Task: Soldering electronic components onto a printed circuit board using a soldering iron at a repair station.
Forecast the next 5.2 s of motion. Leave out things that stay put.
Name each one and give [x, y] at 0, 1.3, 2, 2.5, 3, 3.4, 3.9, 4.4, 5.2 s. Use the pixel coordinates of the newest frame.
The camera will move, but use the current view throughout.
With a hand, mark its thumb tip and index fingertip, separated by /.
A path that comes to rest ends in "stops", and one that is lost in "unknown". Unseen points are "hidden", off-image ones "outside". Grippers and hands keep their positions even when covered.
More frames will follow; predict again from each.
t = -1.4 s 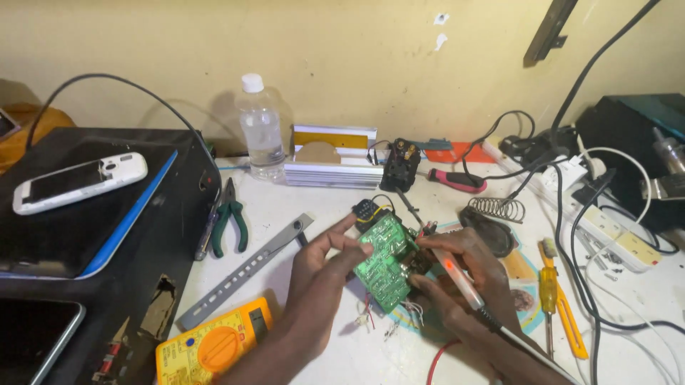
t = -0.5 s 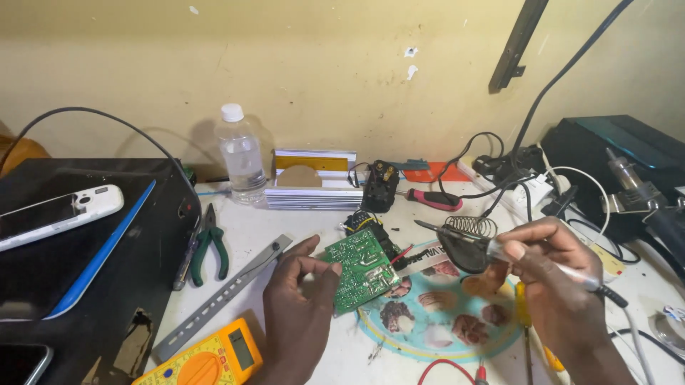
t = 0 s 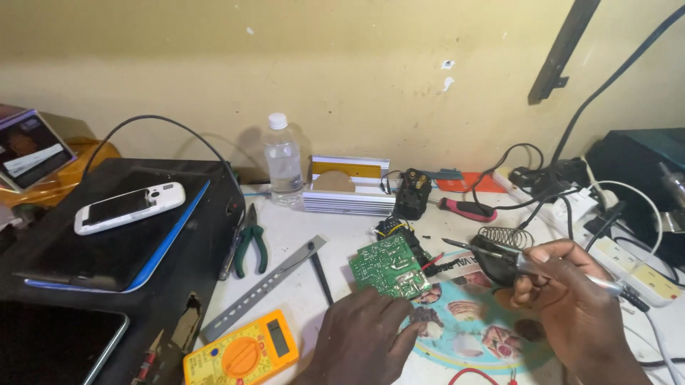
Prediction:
green printed circuit board with wires: [389, 271] [387, 262] [387, 262] [419, 291] [425, 291] [421, 285] [402, 262] [398, 257] [396, 268]
soldering iron: [546, 268] [390, 319] [409, 318] [502, 275] [527, 264] [497, 274] [480, 271] [484, 289] [468, 276]
grey slotted metal strip with black hinged leg: [263, 288] [300, 279] [303, 282] [274, 269] [270, 276] stops
left hand: [419, 326]/[403, 322] [318, 287]/[318, 275] [315, 289]/[316, 278] [287, 272]/[292, 247] [404, 324]/[408, 322] [422, 331]/[421, 352] [398, 294]/[399, 292] [418, 292]/[417, 299] [383, 265]/[379, 278]
right hand: [540, 257]/[538, 262] [360, 305]/[369, 307] [367, 306]/[376, 321] [464, 267]/[464, 264] [496, 249]/[478, 255] [461, 298]/[449, 265] [442, 289]/[435, 249] [431, 295]/[434, 270] [433, 283]/[431, 254]

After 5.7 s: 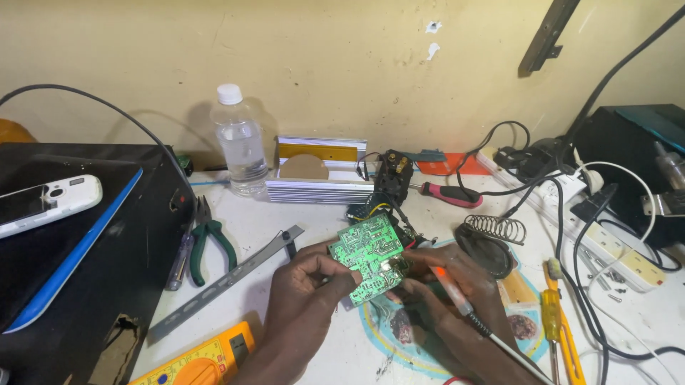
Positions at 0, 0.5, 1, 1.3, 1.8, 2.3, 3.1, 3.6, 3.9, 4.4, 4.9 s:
soldering iron: [446, 282] [478, 272] [483, 286] [479, 290] [479, 291] [479, 289] [479, 290] [497, 279] [483, 287] [478, 289] [490, 284]
left hand: [359, 275]/[354, 281] [352, 275]/[350, 284] [353, 278]/[351, 289] [351, 280]/[351, 289] [349, 280]/[351, 289] [351, 281]/[351, 290] [351, 277]/[351, 286] [353, 281]/[352, 289] stops
right hand: [407, 281]/[401, 252] [478, 268]/[478, 272] [479, 280]/[479, 281] [473, 284]/[476, 282] [474, 283]/[473, 284] [475, 284]/[476, 281] [474, 283]/[474, 284] [505, 270]/[505, 278] [483, 280]/[484, 280] [478, 283]/[478, 283] [489, 279]/[489, 280]

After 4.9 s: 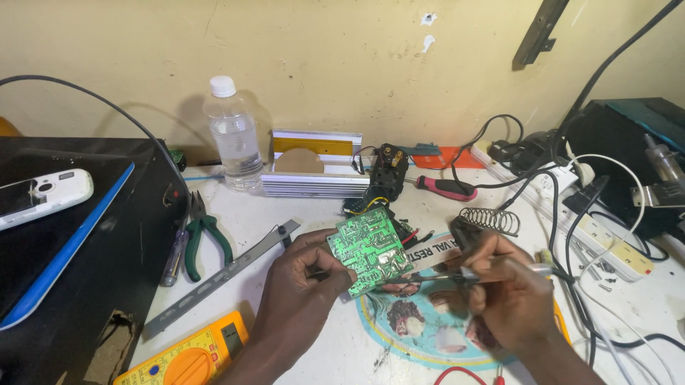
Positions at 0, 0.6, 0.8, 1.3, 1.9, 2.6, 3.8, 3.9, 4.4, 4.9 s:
soldering iron: [484, 274] [502, 266] [486, 269] [476, 277] [475, 277] [484, 274] [482, 288] [484, 288] [482, 288] [548, 255]
right hand: [482, 268]/[482, 269] [506, 261]/[505, 263] [487, 266]/[488, 263] [476, 276]/[474, 271] [473, 277]/[472, 270] [482, 270]/[482, 268] [463, 281]/[469, 281] [463, 280]/[469, 281] [463, 281]/[469, 279] [540, 249]/[554, 247]

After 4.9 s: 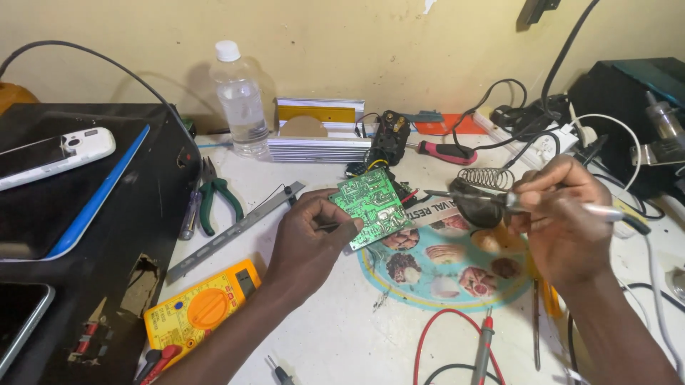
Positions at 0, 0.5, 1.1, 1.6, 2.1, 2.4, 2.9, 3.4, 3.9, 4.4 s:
soldering iron: [535, 203] [477, 234] [472, 236] [487, 223] [470, 230] [469, 230] [469, 233] [473, 228] [466, 235] [465, 235]
right hand: [528, 198]/[542, 196] [453, 230]/[466, 229] [453, 233]/[458, 232] [474, 218]/[479, 216] [461, 222]/[464, 226] [458, 224]/[461, 228] [453, 228]/[458, 228] [459, 224]/[463, 223] [451, 231]/[455, 228] [449, 232]/[453, 228]

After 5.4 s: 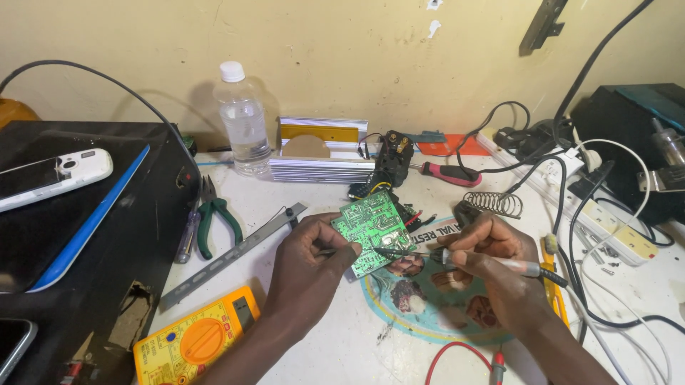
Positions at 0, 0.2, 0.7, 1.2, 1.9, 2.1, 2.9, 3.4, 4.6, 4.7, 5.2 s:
soldering iron: [472, 259] [472, 259] [602, 208] [482, 250] [468, 259] [468, 260] [467, 261] [468, 261] [532, 234] [570, 224] [471, 250]
left hand: [356, 246]/[348, 254] [356, 248]/[347, 254] [355, 244]/[346, 251] [355, 244]/[347, 250] [353, 246]/[346, 252] [352, 246]/[345, 252] [354, 246]/[346, 253] [354, 245]/[345, 254] [353, 241]/[344, 248] [350, 237]/[341, 246] [346, 240]/[334, 245]
right hand: [457, 253]/[462, 254] [458, 253]/[461, 253] [595, 201]/[620, 203] [476, 246]/[477, 246] [459, 253]/[460, 253] [455, 251]/[457, 255] [453, 254]/[458, 257] [451, 253]/[461, 254] [551, 224]/[524, 225] [536, 209]/[559, 210] [450, 247]/[463, 248]

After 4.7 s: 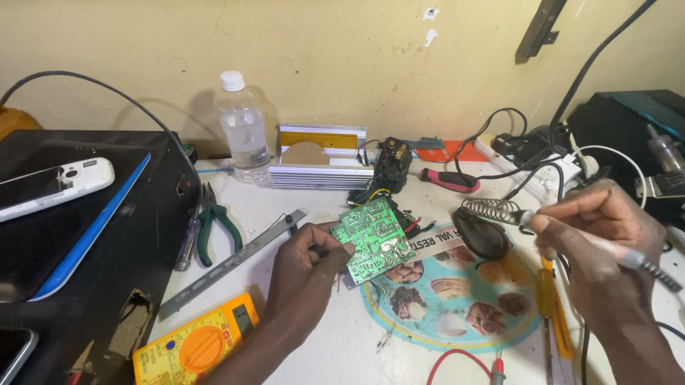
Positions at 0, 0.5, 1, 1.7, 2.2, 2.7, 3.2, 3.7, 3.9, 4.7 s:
soldering iron: [567, 232] [469, 258] [465, 270] [460, 274] [459, 275] [457, 279] [458, 278] [457, 280] [457, 280] [595, 211]
right hand: [533, 217]/[556, 218] [448, 255]/[461, 256] [445, 262]/[456, 267] [435, 262]/[448, 269] [433, 262]/[447, 269] [430, 265]/[446, 273] [432, 265]/[448, 274] [430, 265]/[446, 274] [431, 266]/[445, 275] [568, 211]/[590, 199]

